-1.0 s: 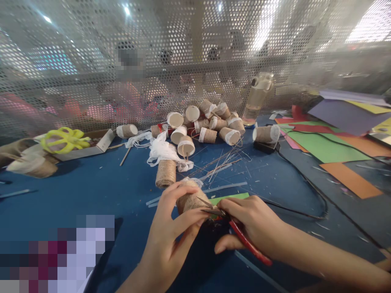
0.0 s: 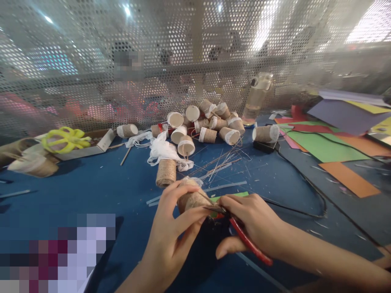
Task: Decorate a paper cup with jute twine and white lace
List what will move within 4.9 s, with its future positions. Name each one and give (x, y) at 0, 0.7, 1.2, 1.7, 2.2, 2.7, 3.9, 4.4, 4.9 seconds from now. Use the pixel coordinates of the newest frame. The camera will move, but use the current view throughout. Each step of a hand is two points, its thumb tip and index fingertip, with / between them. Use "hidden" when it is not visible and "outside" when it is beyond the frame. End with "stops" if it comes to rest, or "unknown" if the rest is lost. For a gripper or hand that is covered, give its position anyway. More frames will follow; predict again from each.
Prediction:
twine-wrapped paper cup: (194, 203) (197, 211) (203, 223) (204, 225) (203, 226) (206, 222) (211, 215) (216, 212) (210, 218)
scissors with red and yellow handles: (235, 225) (240, 176) (243, 175) stops
left hand: (191, 214)/(212, 213) (192, 202)/(196, 190) (205, 216)/(208, 204) (205, 218)/(212, 210) (204, 217)/(209, 209) (201, 214)/(206, 205) (193, 212)/(197, 214) (176, 197)/(184, 205) (221, 241)/(210, 197)
right hand: (220, 266)/(224, 218) (241, 172)/(237, 164) (221, 222)/(217, 218) (225, 218)/(220, 223) (220, 220)/(218, 218) (223, 214)/(220, 207) (227, 204)/(228, 211) (232, 196)/(232, 203) (232, 190)/(223, 195)

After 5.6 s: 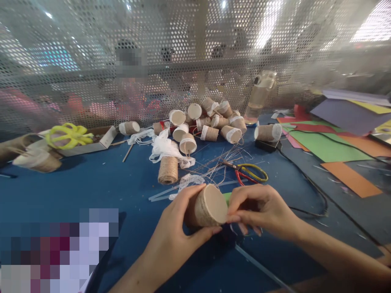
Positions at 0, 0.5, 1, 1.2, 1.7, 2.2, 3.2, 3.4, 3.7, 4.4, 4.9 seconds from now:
twine-wrapped paper cup: (206, 208) (198, 200) (202, 203) (201, 203) (205, 206) (203, 205) (158, 180) (152, 180) (197, 204) (195, 219) (190, 227)
dark blue hot glue gun: (229, 233) (229, 233) (229, 233) (229, 233) (229, 233) (229, 233) (231, 220) (236, 215) (239, 219) (245, 218) (247, 221)
left hand: (216, 223)/(205, 187) (207, 210)/(196, 181) (209, 215)/(199, 183) (211, 217)/(201, 184) (215, 221)/(204, 187) (212, 219)/(202, 186) (167, 180)/(155, 166) (163, 179)/(150, 165) (206, 213)/(188, 182) (200, 239)/(198, 192) (169, 200)/(179, 196)
right hand: (231, 223)/(231, 219) (288, 185)/(293, 189) (257, 155)/(256, 155) (249, 159)/(245, 157) (236, 177)/(239, 191) (234, 190)/(229, 184) (244, 216)/(243, 211) (250, 210)/(250, 207) (241, 210)/(231, 191) (269, 217)/(249, 214) (255, 218)/(243, 207)

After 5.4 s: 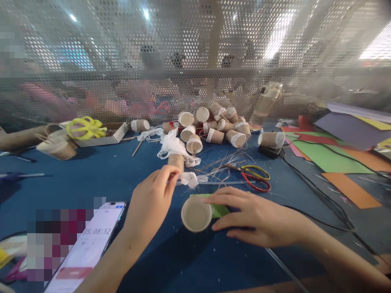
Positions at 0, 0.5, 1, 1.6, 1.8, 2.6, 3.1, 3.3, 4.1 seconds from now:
twine-wrapped paper cup: (196, 214) (196, 214) (196, 214) (196, 214) (196, 214) (197, 215) (197, 239) (199, 248) (210, 263)
white lace strip: (189, 180) (180, 192) (171, 215) (189, 229) (198, 238) (200, 233) (205, 240) (206, 242) (213, 241)
left hand: (175, 176)/(176, 176) (171, 183)/(168, 175) (170, 212)/(169, 208) (179, 206)/(182, 217) (185, 233)/(193, 225) (186, 231)/(189, 238) (191, 232)/(189, 240) (194, 231)/(191, 240) (195, 241)/(191, 240)
right hand: (230, 232)/(214, 230) (223, 227)/(213, 219) (193, 251)/(185, 206) (215, 232)/(206, 220) (213, 240)/(201, 226) (213, 230)/(208, 226) (215, 235)/(214, 235) (219, 242)/(218, 243) (229, 226)/(225, 228)

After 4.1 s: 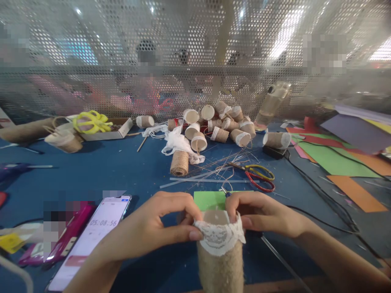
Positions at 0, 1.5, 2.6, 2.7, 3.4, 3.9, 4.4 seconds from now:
twine-wrapped paper cup: (220, 256) (244, 247) (224, 202) (222, 202) (244, 208) (248, 210) (244, 201)
white lace strip: (219, 236) (234, 221) (229, 208) (228, 207) (251, 195) (256, 198) (251, 190)
left hand: (204, 235)/(199, 234) (211, 228)/(219, 211) (220, 218)/(216, 220) (220, 219)/(216, 219) (214, 211)/(216, 200) (214, 209)/(214, 205) (211, 208)/(209, 212)
right hand: (237, 222)/(232, 224) (258, 217)/(255, 221) (220, 219)/(220, 179) (221, 217)/(218, 179) (253, 187)/(221, 170) (256, 186)/(220, 173) (252, 183)/(225, 173)

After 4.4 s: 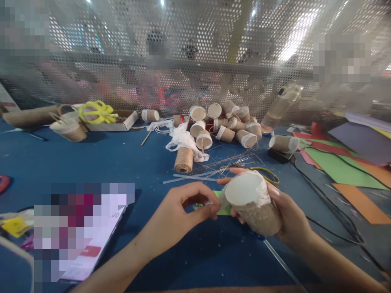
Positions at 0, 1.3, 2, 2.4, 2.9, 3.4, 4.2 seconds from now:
twine-wrapped paper cup: (254, 203) (240, 204) (237, 211) (234, 214) (230, 209) (228, 205) (214, 219)
white lace strip: (261, 192) (236, 209) (237, 210) (234, 212) (231, 210) (234, 217) (217, 211)
left hand: (219, 207)/(216, 211) (217, 213)/(227, 210) (229, 219)/(223, 221) (227, 218)/(220, 210) (225, 215)/(220, 220) (226, 220)/(224, 222) (223, 215)/(217, 219)
right hand: (264, 185)/(234, 172) (244, 204)/(230, 174) (232, 215)/(223, 187) (230, 224)/(220, 188) (228, 229)/(220, 184) (229, 233)/(223, 180) (225, 212)/(221, 212)

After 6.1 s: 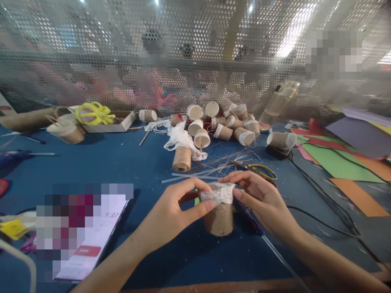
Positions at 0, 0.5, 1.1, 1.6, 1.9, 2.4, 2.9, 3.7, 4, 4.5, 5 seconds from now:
twine-wrapped paper cup: (219, 210) (217, 201) (218, 203) (215, 202) (215, 205) (213, 211) (207, 218) (211, 232) (209, 231) (208, 229) (210, 225)
white lace strip: (219, 195) (220, 193) (220, 198) (217, 196) (215, 197) (214, 199) (209, 208) (217, 211) (216, 211) stops
left hand: (214, 201)/(210, 199) (215, 202)/(209, 199) (217, 209)/(211, 206) (213, 204)/(205, 207) (211, 207)/(204, 208) (207, 206)/(210, 204) (219, 213)/(211, 218) (220, 214)/(205, 222) (218, 210)/(204, 219) (216, 207)/(204, 218) (217, 211)/(210, 219)
right hand: (234, 190)/(232, 186) (232, 190)/(231, 187) (232, 191)/(235, 192) (230, 192)/(234, 194) (229, 193)/(233, 194) (227, 197)/(223, 180) (226, 214)/(220, 198) (239, 209)/(240, 207) (236, 215)/(233, 209) (240, 215)/(239, 214) (232, 219)/(229, 219)

